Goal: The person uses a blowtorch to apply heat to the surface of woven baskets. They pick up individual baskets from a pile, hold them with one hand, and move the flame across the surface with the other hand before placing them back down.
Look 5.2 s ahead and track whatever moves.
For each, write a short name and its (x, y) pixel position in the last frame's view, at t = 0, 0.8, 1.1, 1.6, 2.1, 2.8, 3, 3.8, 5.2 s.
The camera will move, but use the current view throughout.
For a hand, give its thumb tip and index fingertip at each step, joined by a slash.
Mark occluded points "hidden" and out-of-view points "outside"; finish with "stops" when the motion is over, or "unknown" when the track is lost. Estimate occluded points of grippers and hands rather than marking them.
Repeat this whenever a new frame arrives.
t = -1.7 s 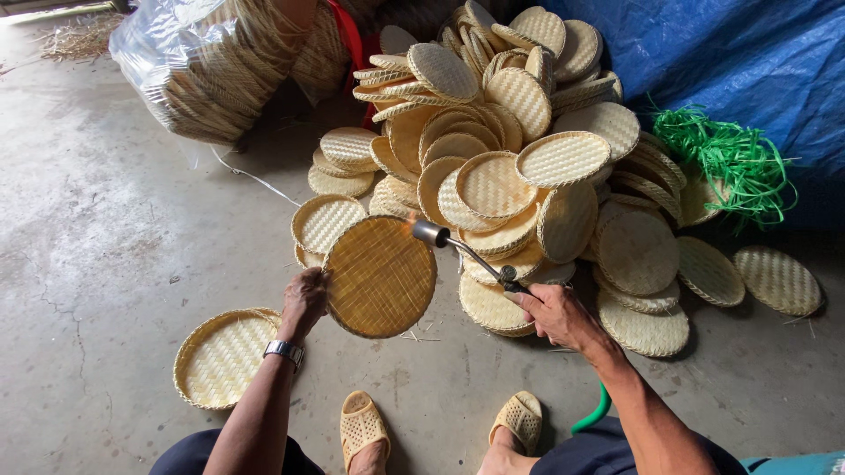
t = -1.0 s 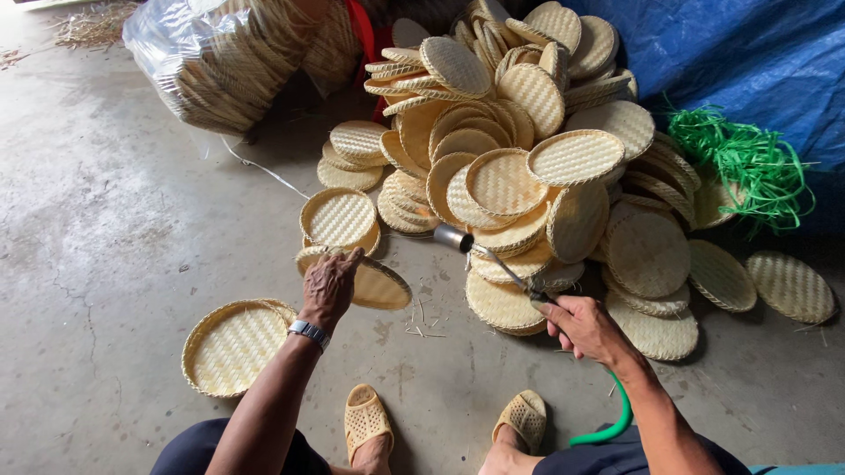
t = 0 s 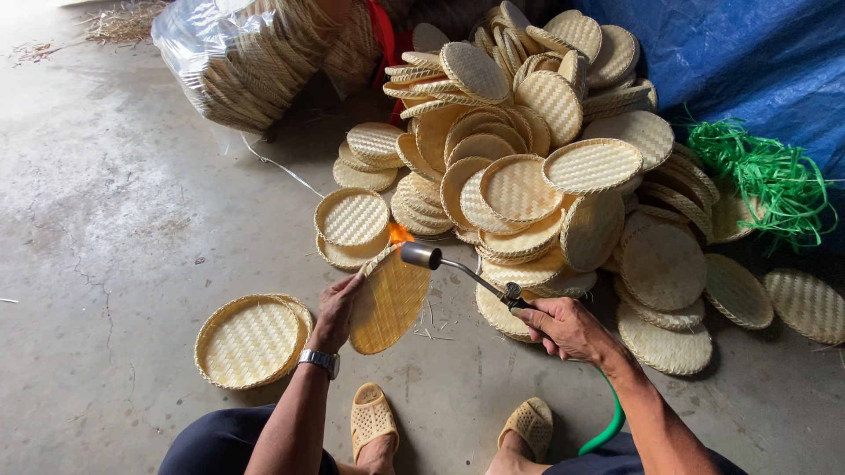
blowtorch with green hose: (486, 284) (506, 308) (474, 300) (524, 239) (506, 247) (519, 276) (525, 275) (479, 312) (470, 281)
round woven bamboo basket: (391, 298) (374, 259) (385, 262) (429, 281) (465, 320) (387, 268) (391, 268) (345, 225) (376, 236)
left hand: (358, 273)/(371, 271) (304, 271)/(313, 262) (314, 269)/(328, 261) (360, 309)/(378, 294) (415, 280)/(419, 253) (352, 264)/(349, 255) (333, 258)/(347, 253) (277, 259)/(294, 242) (317, 215)/(333, 215)
right hand: (520, 313)/(528, 335) (541, 342)/(551, 366) (515, 335)/(519, 351) (506, 287)/(505, 289) (523, 317)/(530, 310) (554, 317)/(560, 337) (555, 312)/(570, 337) (514, 345)/(511, 328) (509, 316)/(502, 317)

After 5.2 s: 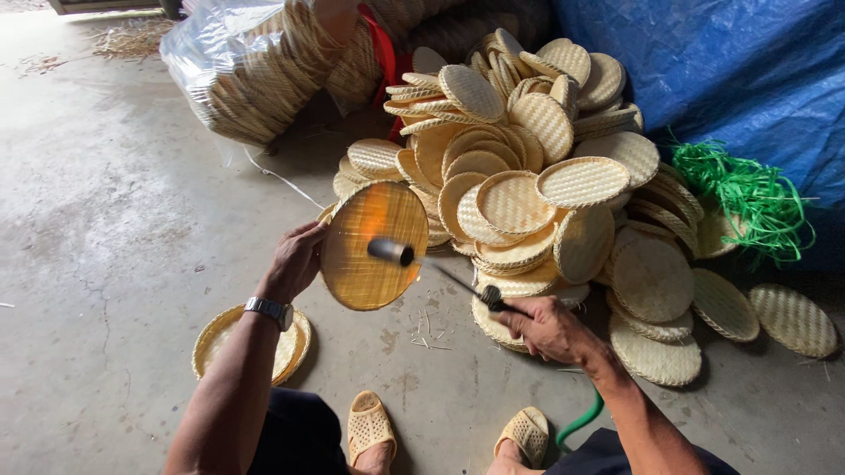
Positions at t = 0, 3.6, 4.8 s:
blowtorch with green hose: (465, 286) (632, 289) (515, 286)
round woven bamboo basket: (375, 245) (260, 334) (260, 334)
round woven bamboo basket: hidden (390, 307) (382, 210)
left hand: (321, 223)/(336, 223) (357, 303)/(340, 283) (346, 230)/(339, 223)
right hand: (502, 319)/(495, 322) (653, 318)/(657, 323) (547, 323)/(550, 321)

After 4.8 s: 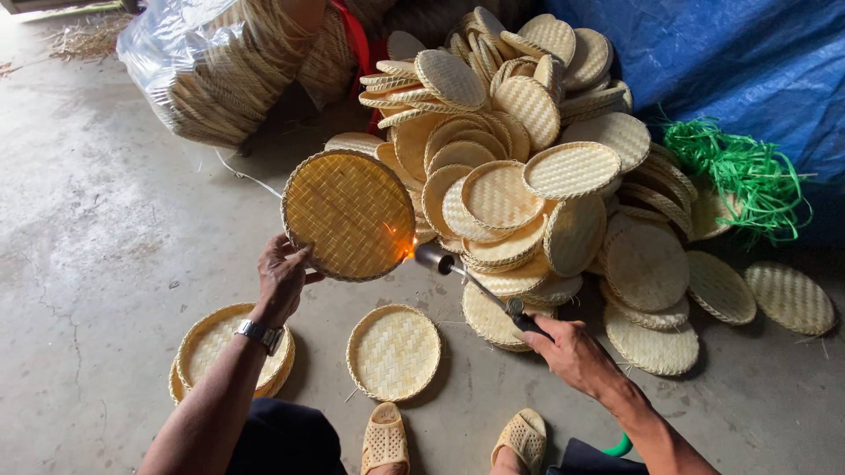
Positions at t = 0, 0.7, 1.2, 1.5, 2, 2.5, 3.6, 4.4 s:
blowtorch with green hose: (491, 294) (509, 278) (488, 251) (460, 266) (571, 246) (593, 246) (476, 336) (506, 314)
round woven bamboo basket: (349, 215) (380, 242) (393, 256) (405, 258) (453, 253) (492, 320) (403, 243) (365, 225)
left hand: (307, 243)/(300, 234) (331, 251)/(332, 240) (345, 257)/(346, 251) (354, 262)/(357, 253) (421, 311)/(414, 308) (412, 269)/(408, 235) (350, 275)/(354, 270) (317, 265)/(322, 261)
right hand: (526, 334)/(530, 330) (537, 316)/(546, 331) (515, 295)/(522, 313) (499, 311)/(492, 308) (533, 299)/(537, 309) (570, 321)/(587, 322) (518, 367)/(520, 376) (541, 342)/(561, 368)

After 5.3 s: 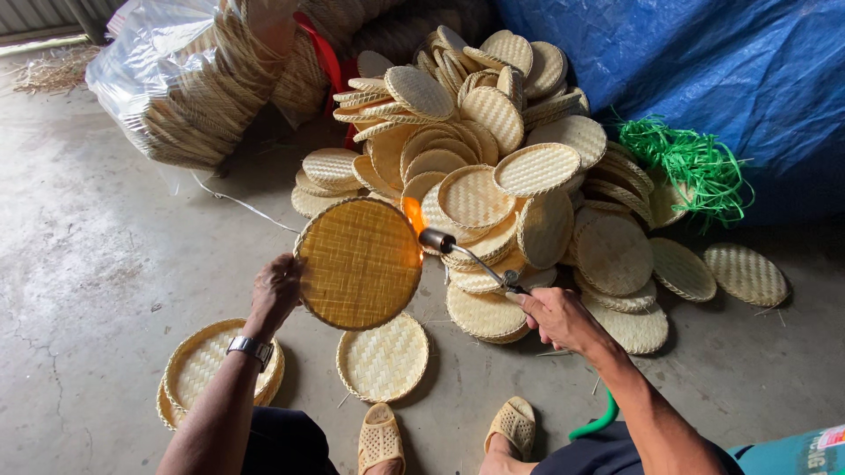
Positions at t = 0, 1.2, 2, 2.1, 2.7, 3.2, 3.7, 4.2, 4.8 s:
blowtorch with green hose: (488, 270) (470, 303) (479, 279) (468, 292) (491, 275) (447, 304) (481, 241) (492, 255) (472, 303)
round woven bamboo basket: (358, 263) (343, 295) (360, 281) (352, 283) (367, 268) (354, 246) (354, 245) (349, 238) (329, 224)
left hand: (303, 259)/(304, 269) (344, 265)/(334, 250) (329, 269)/(333, 269) (331, 272)/(330, 267) (297, 269)/(309, 261) (291, 269)/(301, 258) (278, 266)/(290, 255) (277, 263)/(288, 252) (270, 262)/(274, 251)
right hand: (516, 295)/(536, 324) (508, 329)/(519, 353) (510, 303)/(521, 333) (512, 314)/(515, 337) (525, 306)/(532, 338) (483, 334)/(495, 359) (518, 268)/(537, 296) (523, 285)/(538, 313) (514, 322)/(530, 350)

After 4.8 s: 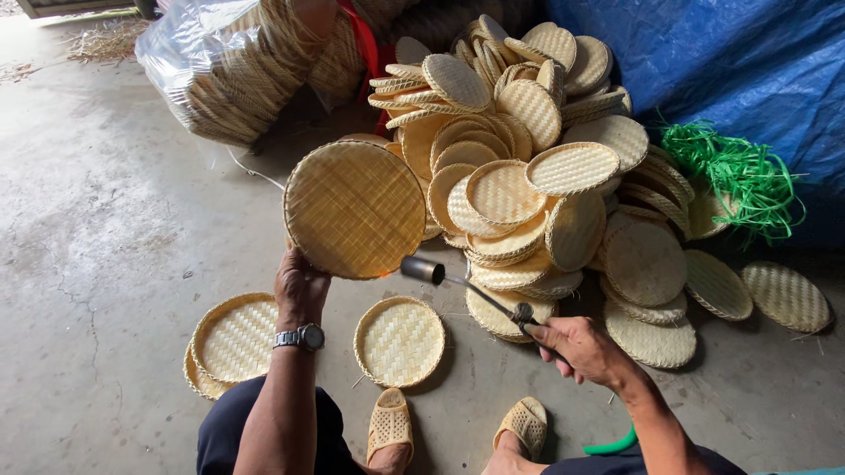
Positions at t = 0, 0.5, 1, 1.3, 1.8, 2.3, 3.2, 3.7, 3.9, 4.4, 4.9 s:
blowtorch with green hose: (492, 302) (473, 261) (495, 290) (538, 282) (540, 277) (550, 277) (443, 267) (252, 307) (239, 311) (364, 273) (404, 259)
round woven bamboo basket: (355, 210) (389, 252) (333, 269) (252, 281) (248, 324) stops
round woven bamboo basket: (399, 340) (399, 340) (399, 340) (399, 340) (399, 340) (402, 328) (398, 339) (379, 354) (368, 349) (348, 334) (359, 275)
left hand: (297, 243)/(302, 233) (345, 252)/(357, 240) (310, 235)/(317, 230) (277, 289)/(278, 287) (351, 349)/(334, 342) (377, 343)/(362, 352) (370, 347)/(369, 356) (358, 370)/(360, 378) (344, 359)/(347, 365) (323, 354)/(326, 352) (317, 292)/(323, 291)
right hand: (534, 326)/(547, 356) (515, 290)/(526, 316) (541, 319)/(553, 342) (572, 313)/(583, 337) (574, 308)/(587, 327) (575, 307)/(586, 321) (478, 304)/(480, 301) (272, 322)/(294, 327) (252, 321)/(275, 325) (387, 292)/(400, 304) (429, 291)/(444, 306)

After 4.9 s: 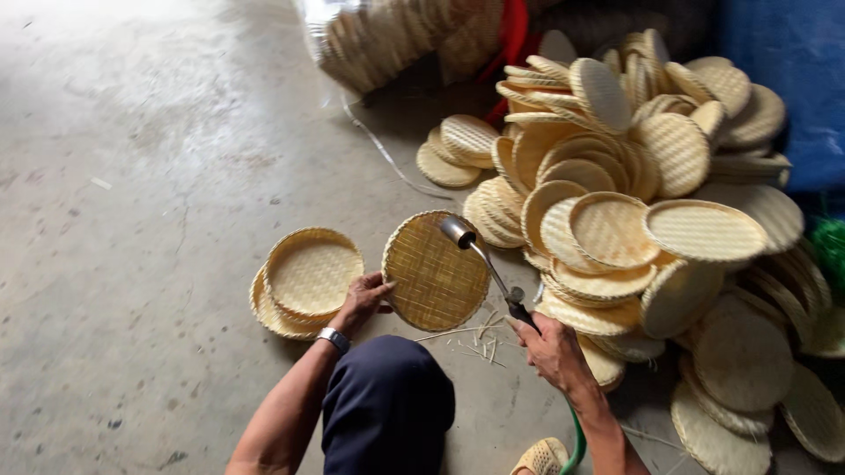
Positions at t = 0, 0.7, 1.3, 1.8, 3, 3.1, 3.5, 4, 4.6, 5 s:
blowtorch with green hose: (499, 280) (532, 318) (560, 316) (575, 303) (622, 289) (634, 290) (647, 300) (644, 309) (578, 334) (538, 348)
round woven bamboo basket: (437, 270) (457, 218) (444, 200) (451, 216) (484, 249) (499, 259) (525, 305) (533, 372) (475, 277) (457, 251)
left hand: (397, 277)/(402, 276) (412, 229)/(417, 228) (402, 234)/(408, 228) (407, 241)/(413, 236) (437, 276)/(447, 275) (449, 297)/(463, 292) (493, 366)/(501, 354) (480, 333)/(486, 317) (434, 301)/(436, 297) (427, 290)/(425, 283)
right hand: (515, 323)/(524, 344) (556, 368)/(554, 383) (577, 365)/(585, 393) (591, 349)/(599, 378) (605, 338)/(604, 354) (601, 336)/(602, 351) (599, 352)/(607, 357) (633, 384)/(636, 374) (597, 385)/(602, 403) (562, 394)/(578, 407)

